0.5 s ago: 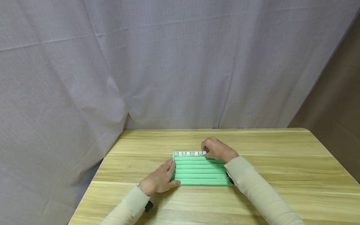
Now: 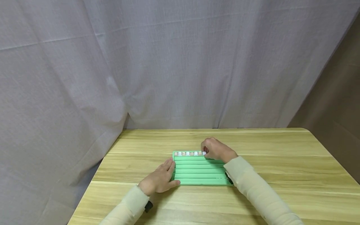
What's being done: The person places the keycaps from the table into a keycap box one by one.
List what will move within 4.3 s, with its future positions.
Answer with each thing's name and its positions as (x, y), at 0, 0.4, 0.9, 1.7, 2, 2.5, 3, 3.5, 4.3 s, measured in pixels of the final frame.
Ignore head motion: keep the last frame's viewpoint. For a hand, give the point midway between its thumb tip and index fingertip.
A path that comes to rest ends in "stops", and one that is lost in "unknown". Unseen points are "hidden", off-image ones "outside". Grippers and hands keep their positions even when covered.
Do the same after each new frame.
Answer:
right hand: (210, 154) (210, 154) (210, 154) (221, 151) (238, 152) (247, 162) (248, 167) (246, 167) unknown

